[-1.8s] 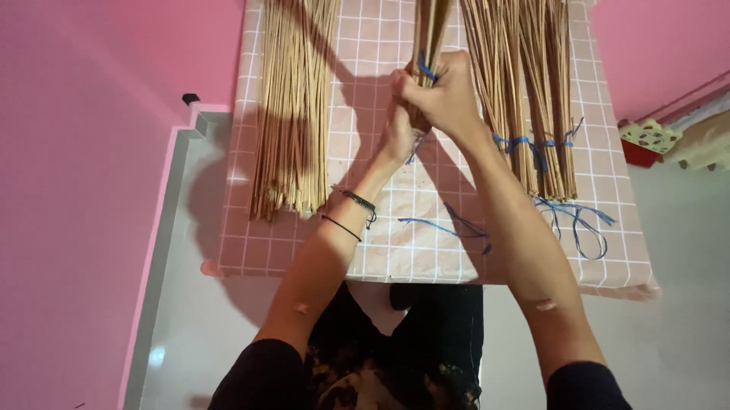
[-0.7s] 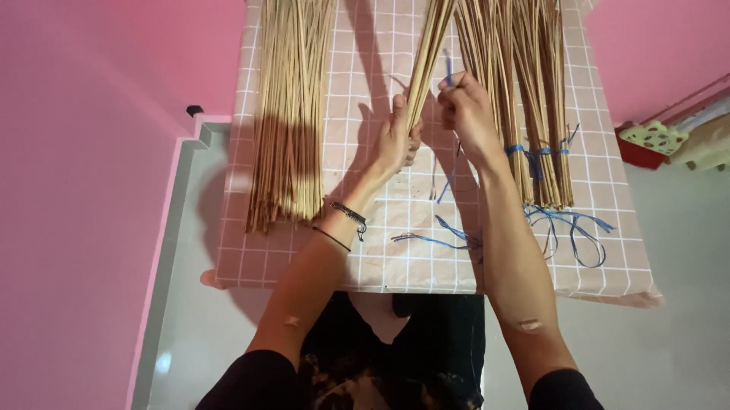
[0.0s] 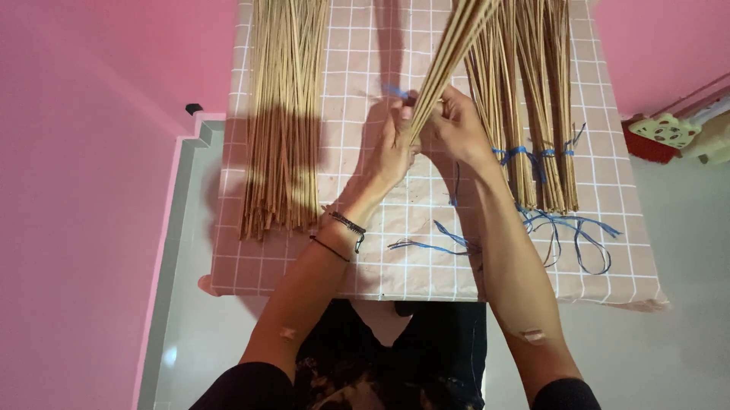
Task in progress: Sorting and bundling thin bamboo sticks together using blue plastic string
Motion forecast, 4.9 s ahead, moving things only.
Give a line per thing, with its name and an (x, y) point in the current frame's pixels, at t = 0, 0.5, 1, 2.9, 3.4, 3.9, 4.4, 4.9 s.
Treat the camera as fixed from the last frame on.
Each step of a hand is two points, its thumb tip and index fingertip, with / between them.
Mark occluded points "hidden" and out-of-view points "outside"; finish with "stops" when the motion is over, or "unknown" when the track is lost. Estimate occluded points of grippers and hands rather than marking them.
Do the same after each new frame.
bundle of bamboo sticks: (443, 66) (454, 71) (439, 70) (471, 86) (455, 71) (441, 64) (420, 66) (425, 63)
blue plastic string: (406, 96) (400, 112) (401, 109) (433, 125) (429, 115) (429, 110) (414, 116) (398, 117)
left hand: (408, 101)/(420, 92) (421, 115)/(424, 100) (415, 111)/(430, 119) (433, 130)/(440, 145) (427, 107)/(433, 130) (417, 99)/(428, 124) (403, 109)/(416, 113) (401, 122)/(412, 136)
right hand: (420, 108)/(421, 98) (421, 117)/(424, 125) (430, 108)/(434, 120) unknown

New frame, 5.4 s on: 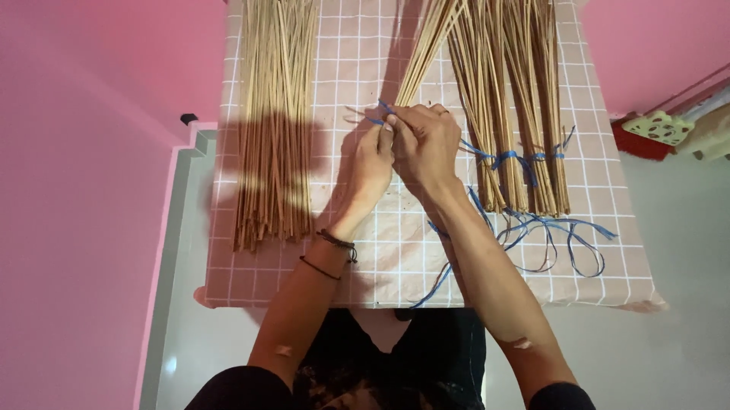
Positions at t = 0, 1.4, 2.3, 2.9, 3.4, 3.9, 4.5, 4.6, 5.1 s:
bundle of bamboo sticks: (415, 71) (414, 85) (409, 84) (403, 82) (399, 83) stops
left hand: (388, 129)/(396, 152) (390, 136)/(395, 131) (390, 129)/(389, 113) stops
right hand: (389, 117)/(385, 111) (387, 120)/(385, 129) (390, 116)/(389, 129) (391, 117)/(384, 126) (395, 113)/(393, 126) (388, 114)/(384, 121) (390, 117)/(388, 118) (391, 116)/(390, 117) (399, 112)/(399, 114)

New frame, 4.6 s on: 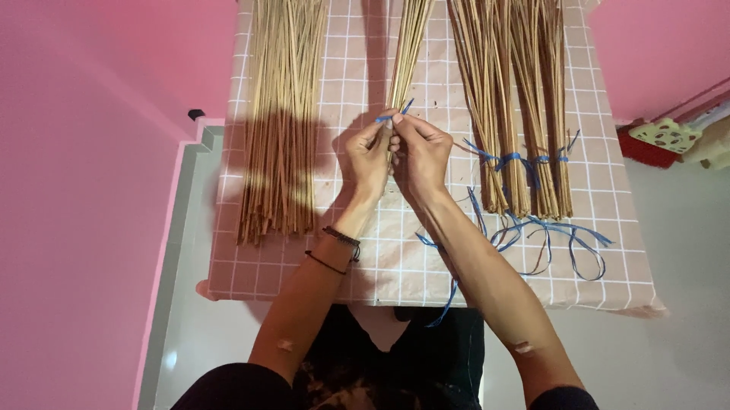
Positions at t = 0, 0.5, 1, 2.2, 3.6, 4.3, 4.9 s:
left hand: (387, 122)/(391, 111) (390, 120)/(394, 110) (388, 121)/(392, 113) (391, 127)/(399, 118) (391, 123)/(395, 116) (367, 115)/(372, 120) (368, 114)/(373, 115)
right hand: (396, 115)/(395, 115) (404, 111)/(403, 113) (405, 116)/(420, 109) (405, 124)/(413, 112) (402, 114)/(400, 116) (404, 111)/(404, 116) (416, 107)/(412, 111)

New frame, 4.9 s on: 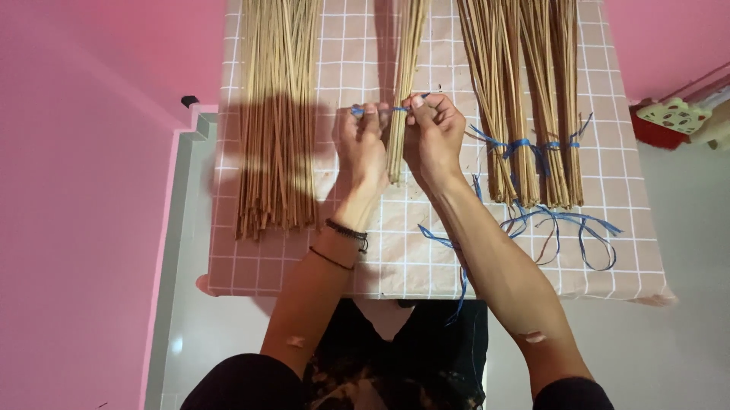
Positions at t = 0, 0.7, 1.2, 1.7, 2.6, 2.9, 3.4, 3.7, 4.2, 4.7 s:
bundle of bamboo sticks: (404, 80) (386, 85) (392, 77) (420, 75) (477, 87) (485, 88) (492, 86) (492, 85) (485, 93) (485, 93)
blue plastic string: (399, 109) (397, 119) (395, 110) (425, 115) (455, 132) (460, 128) (466, 124) (469, 113) (479, 130) (479, 130)
left hand: (369, 104)/(374, 104) (366, 96)/(367, 110) (376, 97)/(384, 93) (396, 102)/(394, 99) (410, 108)/(412, 105) (411, 111)/(411, 105) (413, 113)/(412, 107) (417, 116)/(417, 109) (413, 113)/(411, 109) (284, 151)/(254, 140)
right hand: (418, 95)/(415, 100) (421, 101)/(421, 105) (401, 106)/(411, 103) (413, 128)/(427, 97) (480, 133)/(481, 131) (486, 129)/(485, 132) (491, 123)/(492, 129) (500, 116)/(505, 115) (492, 146)/(499, 128) (327, 156)/(327, 159)

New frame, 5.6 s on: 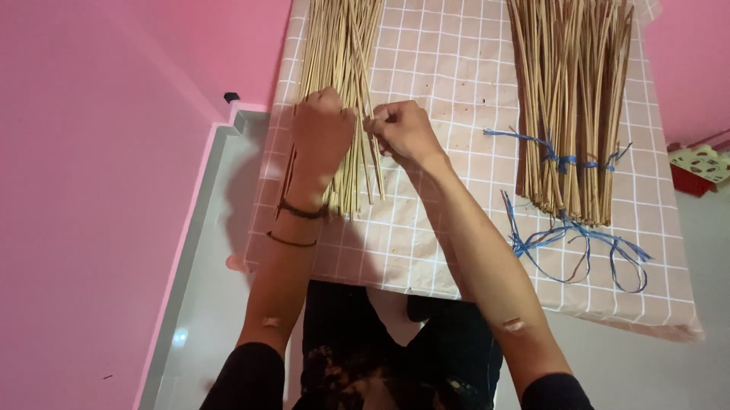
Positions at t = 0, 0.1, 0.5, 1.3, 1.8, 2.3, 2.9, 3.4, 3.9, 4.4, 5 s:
small bunch of thin bamboo sticks: (368, 112) (372, 110) (419, 74) (387, 87) (406, 81) (426, 80) (423, 80) (413, 78) (409, 80) (432, 78) (415, 86)
left hand: (350, 113)/(337, 113) (354, 106)/(341, 105) (358, 118)/(343, 116) (383, 88)/(387, 91) (368, 84)/(370, 90) (352, 121)/(347, 129) (350, 123)/(344, 132) (370, 98)/(374, 104) (377, 82)/(375, 83) (356, 127)/(347, 132) (371, 97)/(368, 106)
right hand: (372, 129)/(369, 133) (375, 124)/(373, 127) (420, 82)/(412, 86) (391, 91)/(384, 102) (406, 86)/(399, 96) (420, 80)/(407, 90) (421, 83)/(408, 96) (409, 86)/(398, 94) (407, 85)/(398, 103) (432, 74)/(420, 100) (395, 85)/(394, 104)

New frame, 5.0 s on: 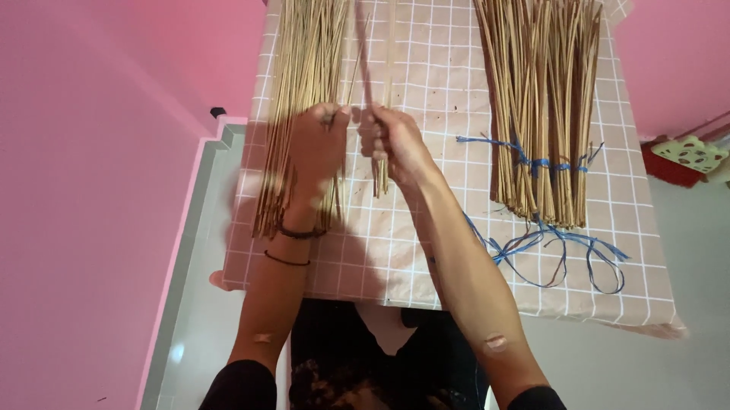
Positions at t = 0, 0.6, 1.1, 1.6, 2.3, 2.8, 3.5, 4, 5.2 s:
small bunch of thin bamboo sticks: (389, 98) (392, 100) (411, 97) (394, 100) (401, 101) (405, 102) (386, 108) (407, 103) (401, 104)
left hand: (346, 111)/(345, 119) (346, 106)/(350, 117) (338, 135)/(333, 141) (362, 120)/(358, 140) (351, 113)/(353, 116) (334, 126)/(326, 143) (364, 125)/(364, 146) (333, 113)/(333, 122) (315, 137)/(319, 135)
right hand: (370, 98)/(370, 117) (384, 96)/(380, 111) (410, 88)/(410, 107) (386, 96)/(385, 115) (395, 94)/(386, 110) (402, 87)/(397, 103) (370, 100)/(368, 116) (404, 88)/(396, 106) (398, 86)/(394, 111)

